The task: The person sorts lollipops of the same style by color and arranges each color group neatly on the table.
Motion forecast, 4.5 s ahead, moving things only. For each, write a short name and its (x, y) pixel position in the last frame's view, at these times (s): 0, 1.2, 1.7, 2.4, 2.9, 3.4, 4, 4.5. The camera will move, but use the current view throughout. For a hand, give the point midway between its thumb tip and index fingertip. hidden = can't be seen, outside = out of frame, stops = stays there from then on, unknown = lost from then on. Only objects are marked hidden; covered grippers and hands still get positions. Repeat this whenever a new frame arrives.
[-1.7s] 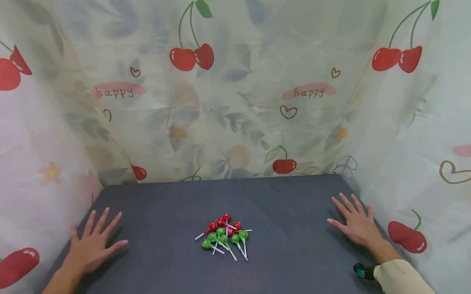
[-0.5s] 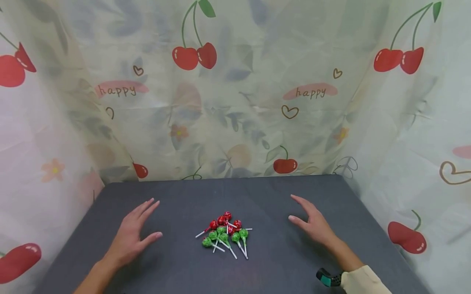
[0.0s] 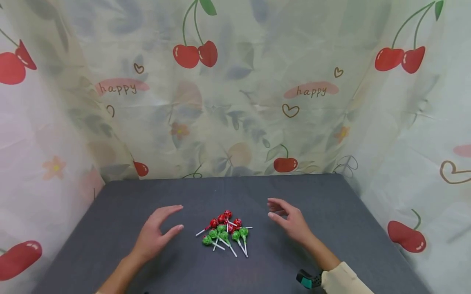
red lollipop: (212, 225) (212, 225) (214, 224) (214, 224) (213, 222) (209, 216) (198, 206) (187, 205)
left hand: (185, 214) (213, 213) (216, 216) (217, 218) (217, 217) (213, 211) (201, 203) (191, 199)
right hand: (266, 205) (231, 207) (227, 209) stops

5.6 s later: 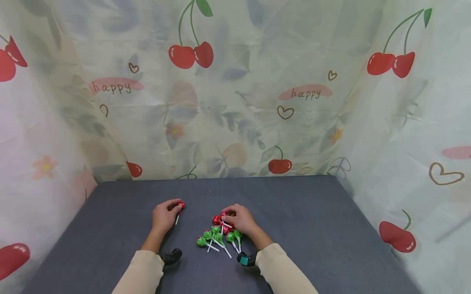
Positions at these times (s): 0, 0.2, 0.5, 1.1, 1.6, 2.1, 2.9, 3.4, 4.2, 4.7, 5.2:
red lollipop: (223, 216) (223, 217) (223, 216) (223, 216) (227, 213) (231, 212) (240, 200) (228, 194) (201, 202) (191, 207) (189, 208)
right hand: (223, 213) (223, 213) (223, 213) (224, 213) (226, 208) (231, 208) (240, 196) (227, 190) (202, 199) (193, 203) (190, 203)

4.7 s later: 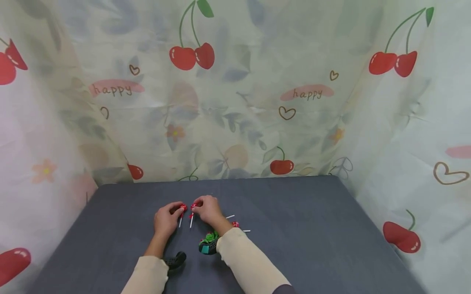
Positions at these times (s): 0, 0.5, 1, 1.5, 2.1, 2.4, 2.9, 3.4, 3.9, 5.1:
red lollipop: (220, 221) (220, 221) (220, 221) (220, 221) (220, 221) (220, 221) (220, 221) (219, 222) (219, 222) (217, 208)
right hand: (194, 205) (192, 204) (191, 204) (192, 203) (201, 201) (210, 205) (217, 214) (218, 217) (218, 218) (216, 206)

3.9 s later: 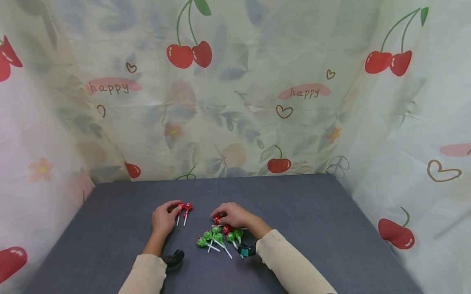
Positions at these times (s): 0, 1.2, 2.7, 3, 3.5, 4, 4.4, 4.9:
red lollipop: (217, 220) (215, 207) (199, 207) stops
right hand: (216, 216) (213, 204) (200, 203) stops

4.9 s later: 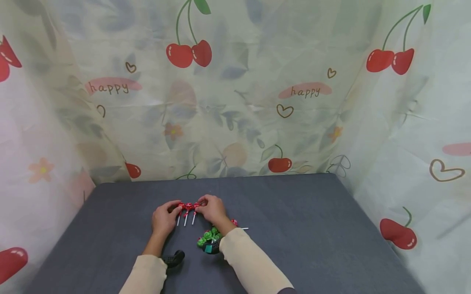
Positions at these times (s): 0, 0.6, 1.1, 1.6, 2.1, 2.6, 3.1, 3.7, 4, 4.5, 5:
red lollipop: (234, 223) (234, 223) (234, 223) (234, 223) (231, 224) (231, 223) (231, 222) (231, 212) (227, 206) (219, 201) (212, 202)
right hand: (199, 203) (205, 201) (215, 208) (229, 214) (232, 218) (232, 220) (232, 220) (230, 209) (228, 201) (219, 196) (212, 197)

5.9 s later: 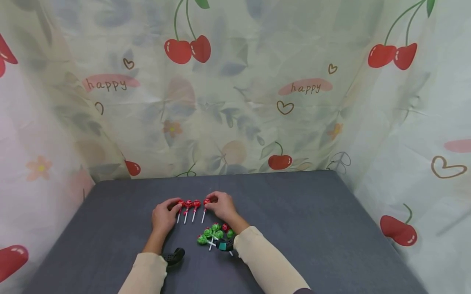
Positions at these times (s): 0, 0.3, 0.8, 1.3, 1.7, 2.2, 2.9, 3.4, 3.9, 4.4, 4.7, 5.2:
right hand: (207, 200) (206, 201) (205, 200) (205, 201) (205, 201) (206, 200) (210, 199) (220, 206) (226, 215) (224, 222) stops

